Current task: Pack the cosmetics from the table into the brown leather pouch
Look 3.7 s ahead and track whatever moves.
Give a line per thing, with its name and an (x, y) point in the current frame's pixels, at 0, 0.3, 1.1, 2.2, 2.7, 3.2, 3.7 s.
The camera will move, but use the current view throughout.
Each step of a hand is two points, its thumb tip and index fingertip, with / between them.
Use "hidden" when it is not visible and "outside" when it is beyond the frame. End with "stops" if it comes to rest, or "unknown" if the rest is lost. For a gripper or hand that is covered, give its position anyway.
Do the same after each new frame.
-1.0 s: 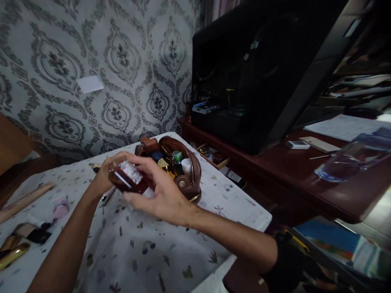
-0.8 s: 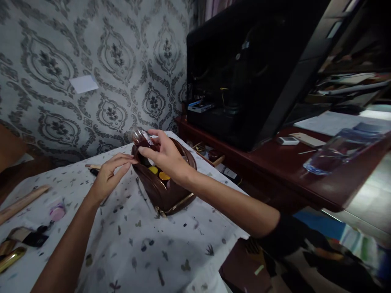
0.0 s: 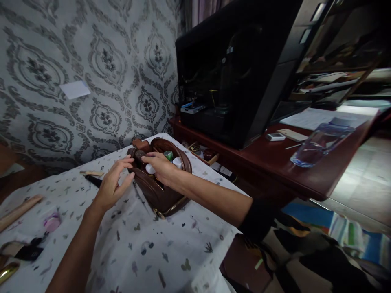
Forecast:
left hand: (132, 173)/(133, 170) (130, 174)/(134, 172) (130, 174)/(132, 173) (131, 175)/(134, 167) (132, 175)/(135, 167) (132, 175)/(135, 167) (136, 176)/(137, 161)

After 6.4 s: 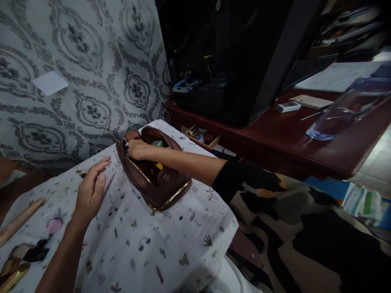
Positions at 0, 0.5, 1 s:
left hand: (103, 174)/(110, 163) (115, 200)/(119, 190) (102, 204)/(108, 197)

